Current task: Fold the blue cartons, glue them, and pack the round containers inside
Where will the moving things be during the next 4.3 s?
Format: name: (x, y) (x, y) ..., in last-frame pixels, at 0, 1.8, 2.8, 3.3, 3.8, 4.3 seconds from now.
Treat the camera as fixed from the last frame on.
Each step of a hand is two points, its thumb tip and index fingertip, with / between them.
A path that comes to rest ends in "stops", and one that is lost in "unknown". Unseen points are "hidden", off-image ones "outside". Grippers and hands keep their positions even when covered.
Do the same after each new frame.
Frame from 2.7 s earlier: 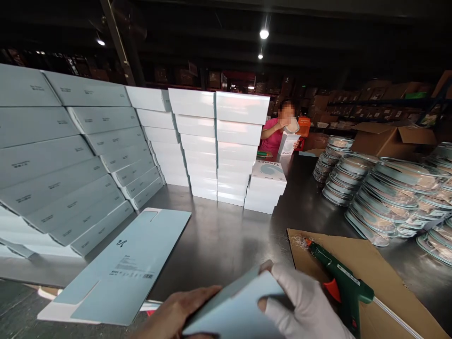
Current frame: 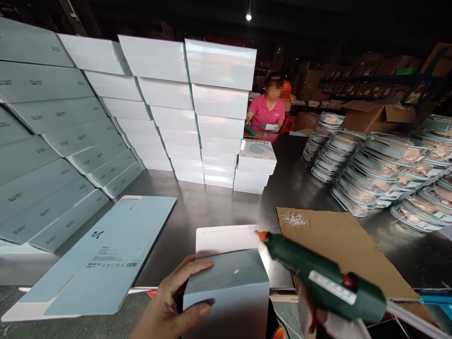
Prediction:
light blue carton: (227, 287) (266, 300) hidden (237, 241) (232, 257) (223, 246)
clear oval beauty container: hidden (434, 141) (381, 154) (331, 178) (311, 192) (199, 236)

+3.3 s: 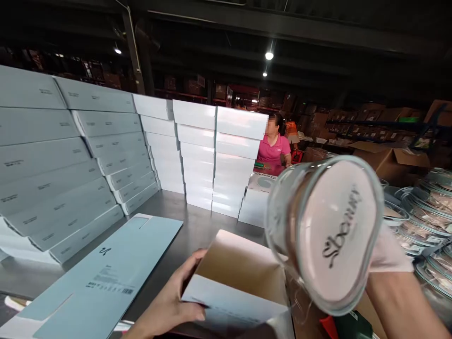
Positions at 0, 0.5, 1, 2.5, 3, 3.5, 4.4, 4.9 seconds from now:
light blue carton: (237, 282) (215, 297) (200, 281) (214, 279) (224, 282) (220, 284) (207, 279) (231, 282)
green hot glue gun: (350, 327) (350, 327) (350, 327) hidden (289, 289) (301, 296) (329, 312) (329, 312)
clear oval beauty container: (326, 231) (309, 241) (206, 272) hidden hidden hidden hidden hidden
left hand: (204, 314)/(215, 253) (198, 338)/(209, 264) (195, 325)/(195, 256) (226, 282)/(228, 254) (227, 285)/(228, 258) (206, 301)/(215, 263) (208, 294)/(218, 291) (203, 264)/(202, 242)
right hand: (331, 202)/(323, 203) (330, 220)/(317, 210) (264, 306)/(262, 264) unknown

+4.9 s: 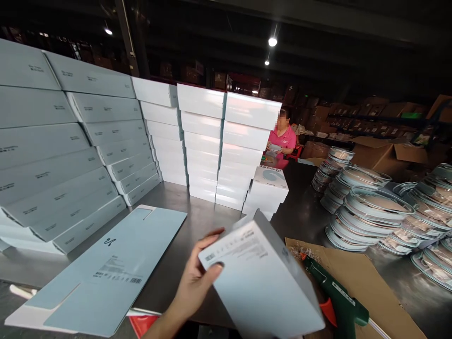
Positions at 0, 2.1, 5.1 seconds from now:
light blue carton: (261, 278) (278, 174) (278, 174)
light blue carton: (117, 266) (234, 290) (245, 327)
left hand: (214, 257)/(212, 234) (196, 295)/(206, 272) outside/(223, 311)

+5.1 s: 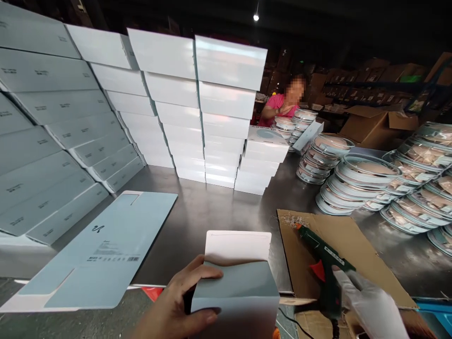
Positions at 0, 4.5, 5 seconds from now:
light blue carton: (237, 287) (238, 242) (236, 246)
left hand: (211, 310)/(217, 276) (236, 252)/(235, 229) (229, 251)/(229, 227)

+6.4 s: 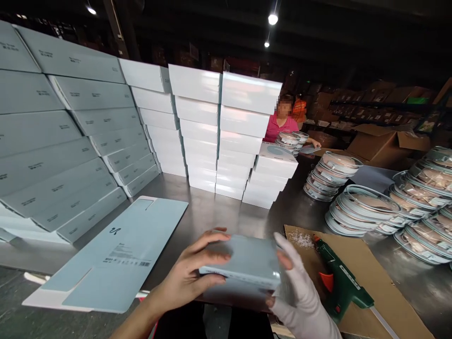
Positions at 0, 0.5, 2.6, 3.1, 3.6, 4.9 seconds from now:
light blue carton: (244, 268) hidden (284, 148) stops
light blue carton: (120, 254) (120, 254) (256, 258) (249, 270) hidden (236, 291)
green hot glue gun: (344, 276) (344, 276) (344, 276) (344, 276) hidden (316, 306)
left hand: (220, 273)/(225, 260) (194, 244)/(198, 233) (229, 274)/(224, 231) (218, 296)/(222, 252) unknown

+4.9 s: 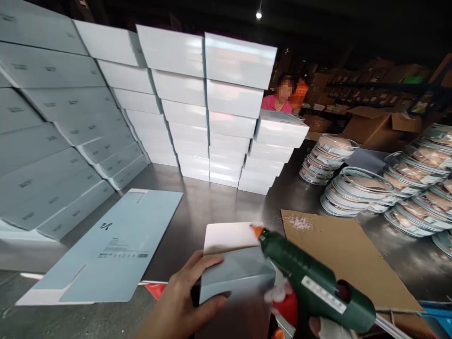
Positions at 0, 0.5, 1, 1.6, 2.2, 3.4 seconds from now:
light blue carton: (235, 273) (239, 273) (234, 284) (240, 290) (229, 292) (235, 252)
green hot glue gun: (314, 282) (325, 286) (335, 289) (335, 259) stops
clear oval beauty container: (363, 184) (363, 184) (363, 184) (363, 184) (363, 184) (374, 174)
left hand: (216, 292)/(223, 261) (225, 299)/(233, 264) (214, 298)/(218, 264) (218, 308)/(222, 274) (205, 279)/(207, 269) (206, 263)/(209, 241)

